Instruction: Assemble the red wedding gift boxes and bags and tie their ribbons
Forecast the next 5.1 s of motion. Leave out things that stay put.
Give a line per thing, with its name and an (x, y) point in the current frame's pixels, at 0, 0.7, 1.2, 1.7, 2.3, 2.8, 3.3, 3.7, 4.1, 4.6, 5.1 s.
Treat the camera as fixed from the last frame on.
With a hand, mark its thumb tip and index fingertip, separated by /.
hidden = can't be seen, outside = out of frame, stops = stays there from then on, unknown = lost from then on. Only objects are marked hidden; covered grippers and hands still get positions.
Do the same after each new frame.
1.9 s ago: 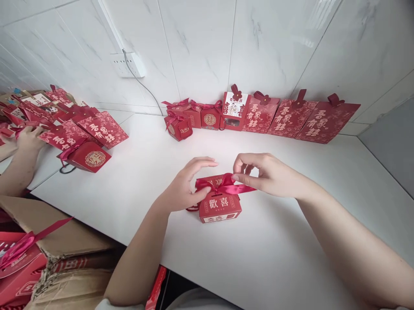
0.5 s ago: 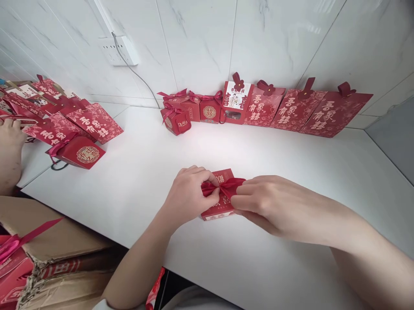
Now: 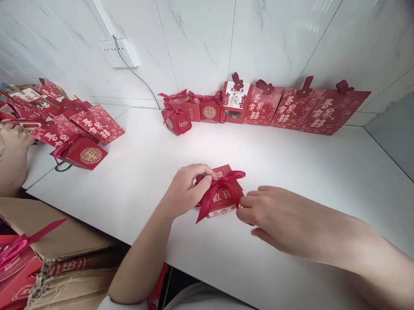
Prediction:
left hand: (211, 176)/(217, 184) (219, 182)/(220, 185) (216, 186)/(217, 189) (219, 182)/(217, 186) (220, 182)/(219, 182) (225, 175)/(222, 177) (220, 172)/(220, 176) (219, 171)/(220, 179) (218, 170)/(220, 177) (224, 175)/(225, 177) (228, 177)/(226, 183)
right hand: (260, 223)/(258, 234) (233, 189)/(234, 184) (240, 178)/(241, 193) (241, 189)/(238, 196) (244, 172)/(237, 171) (233, 165)/(231, 166) (235, 163)/(230, 160) (235, 182)/(230, 181) (231, 180)/(234, 177) (237, 167)/(243, 175) (239, 165)/(250, 174)

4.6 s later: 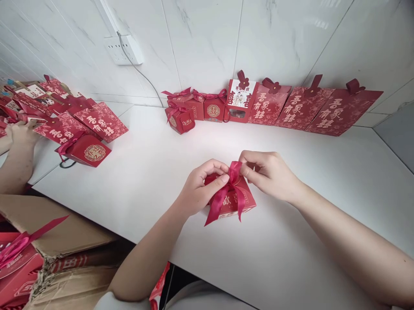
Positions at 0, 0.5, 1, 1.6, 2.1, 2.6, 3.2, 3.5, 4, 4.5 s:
red double-happiness gift box with ribbon bow: (231, 194) (232, 193) (233, 192) (231, 193) (231, 192) (227, 191) (224, 185) stops
left hand: (229, 175)/(230, 177) (233, 177)/(230, 183) (237, 187)/(233, 181) (231, 180)/(225, 178) (213, 184)/(203, 190) (207, 176)/(198, 187) (205, 176)/(196, 185) (200, 166)/(194, 182) (224, 182)/(225, 176) (219, 180)/(220, 180)
right hand: (242, 167)/(249, 175) (244, 165)/(255, 175) (252, 165)/(255, 172) (246, 162)/(255, 174) (247, 180)/(259, 186) (245, 178)/(258, 184) (246, 175)/(261, 183) (259, 156)/(265, 167) (254, 176)/(254, 181) (253, 180)/(242, 187)

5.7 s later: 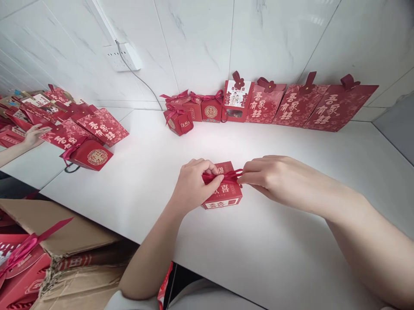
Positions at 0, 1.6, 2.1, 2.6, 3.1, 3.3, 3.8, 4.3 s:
left hand: (220, 176)/(218, 178) (210, 170)/(207, 176) (224, 185)/(224, 178) (224, 182)/(219, 184) (219, 177)/(216, 180) (216, 171)/(214, 175) (216, 173)/(215, 177) (237, 204)/(227, 162)
right hand: (258, 177)/(260, 191) (257, 182)/(246, 175) (250, 176)/(245, 177) (254, 197)/(265, 215) (240, 206)/(257, 219) (234, 179)/(248, 192) (243, 187)/(254, 201) (233, 177)/(245, 185)

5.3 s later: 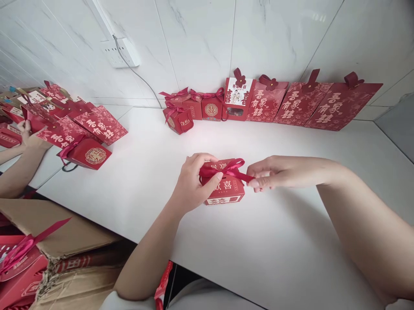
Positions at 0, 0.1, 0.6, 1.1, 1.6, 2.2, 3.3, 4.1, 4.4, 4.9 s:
red double-happiness gift box with ribbon bow: (222, 182) (222, 182) (222, 182) (222, 182) (222, 182) (216, 174) (220, 156) (219, 140) (221, 140) (223, 145)
left hand: (219, 174)/(219, 163) (217, 173)/(220, 164) (205, 165)/(197, 175) (206, 171)/(200, 183) (208, 172)/(204, 182) (200, 162)/(191, 175) (212, 163)/(208, 148) (205, 139)/(213, 140) (207, 141)/(215, 144) (216, 153)/(218, 152)
right hand: (251, 186)/(258, 191) (253, 174)/(259, 181) (243, 162)/(238, 157) (243, 144)/(251, 161) (236, 149)/(247, 175) (230, 155)/(244, 171) (238, 157)/(232, 142) (237, 154)/(236, 134) (238, 152)/(236, 134) (243, 146)/(236, 137)

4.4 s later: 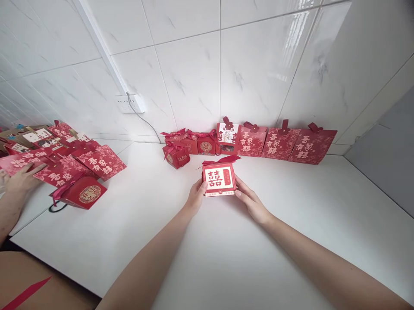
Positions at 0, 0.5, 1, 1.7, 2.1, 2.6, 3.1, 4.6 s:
red double-happiness gift box with ribbon bow: (219, 178) (221, 182) (225, 188) (203, 172) (211, 174) (212, 175) (212, 175) (233, 176)
left hand: (206, 180)/(214, 181) (215, 191)/(217, 188) (225, 205)/(224, 192) (210, 183)/(210, 176) (216, 188)/(216, 182) (218, 190)/(219, 185) (217, 188)/(218, 190) (224, 194)/(218, 173)
right hand: (235, 190)/(232, 172) (240, 184)/(233, 174) (246, 184)/(235, 175) (245, 182)/(239, 170) (234, 197)/(227, 179) (234, 197)/(227, 179) (234, 196)/(227, 179) (246, 181)/(234, 178)

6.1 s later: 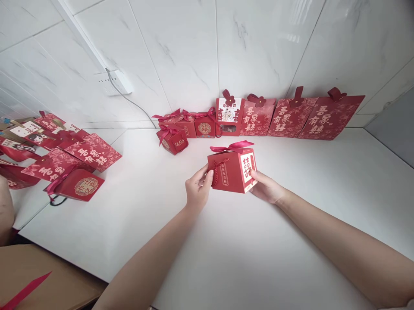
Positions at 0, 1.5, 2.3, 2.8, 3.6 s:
red double-happiness gift box with ribbon bow: (232, 169) (216, 162) (228, 175) (218, 172) (237, 156)
left hand: (211, 171)/(211, 161) (210, 166)/(210, 158) (210, 172)/(219, 175) (207, 172)/(218, 176) (217, 172)/(230, 168)
right hand: (248, 169)/(232, 168) (228, 196)/(219, 173) (245, 168)/(232, 160) (244, 169)/(234, 165) (260, 156)/(239, 167)

